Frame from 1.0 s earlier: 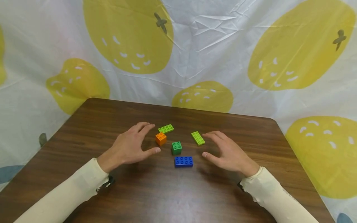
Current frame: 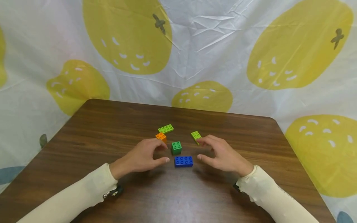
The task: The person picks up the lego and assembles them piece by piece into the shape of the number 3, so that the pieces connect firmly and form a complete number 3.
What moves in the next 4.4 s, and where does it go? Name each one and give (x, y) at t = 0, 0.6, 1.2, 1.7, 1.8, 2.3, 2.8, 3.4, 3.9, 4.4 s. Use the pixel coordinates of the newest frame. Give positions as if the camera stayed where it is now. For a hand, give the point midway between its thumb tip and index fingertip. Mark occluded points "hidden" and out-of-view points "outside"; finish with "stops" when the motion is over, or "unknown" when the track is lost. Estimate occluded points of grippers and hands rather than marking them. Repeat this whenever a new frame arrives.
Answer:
blue 2x4 lego brick: (184, 162) (184, 162) (184, 162) (183, 163) (183, 164) (181, 172) (179, 177) stops
left hand: (170, 153) (175, 158) (175, 160) (176, 163) (176, 163) (176, 169) (176, 174) stops
right hand: (198, 147) (194, 153) (191, 157) (189, 161) (189, 162) (188, 169) (187, 176) (186, 175) (185, 168) (184, 158)

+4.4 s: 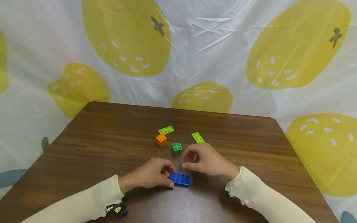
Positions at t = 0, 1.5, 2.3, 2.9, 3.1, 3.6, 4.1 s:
right hand: (185, 159) (179, 143) (179, 146) (181, 145) (181, 145) (184, 145) (185, 148)

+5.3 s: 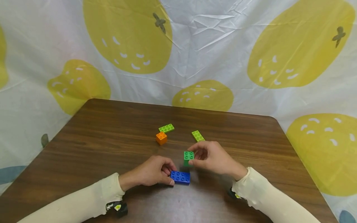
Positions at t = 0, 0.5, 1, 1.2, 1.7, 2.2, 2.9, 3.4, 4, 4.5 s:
green 2x2 lego brick: (189, 158) (188, 164) (187, 170) (186, 171) stops
right hand: (190, 156) (190, 162) (188, 167) (188, 168) (188, 170) stops

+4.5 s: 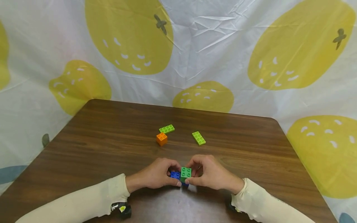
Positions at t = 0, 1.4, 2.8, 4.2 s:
right hand: (188, 173) (193, 146) (200, 136) (200, 140)

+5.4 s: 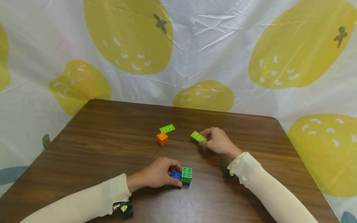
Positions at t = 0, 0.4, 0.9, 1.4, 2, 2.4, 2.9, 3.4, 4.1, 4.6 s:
lime green 2x4 lego plate: (199, 138) (198, 137) (196, 140) (192, 144) (188, 152) (186, 159) (183, 167) (183, 169) stops
right hand: (201, 138) (200, 137) (198, 140) (195, 145) (192, 152) (190, 158) (188, 166) (187, 168) stops

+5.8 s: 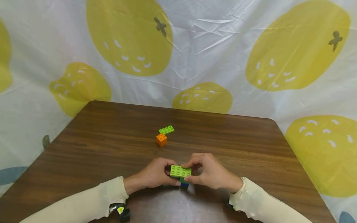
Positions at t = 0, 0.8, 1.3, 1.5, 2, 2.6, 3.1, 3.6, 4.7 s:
right hand: (185, 171) (185, 171) (185, 171) (185, 171) (185, 160) (181, 144) (176, 136) (173, 133) (165, 136)

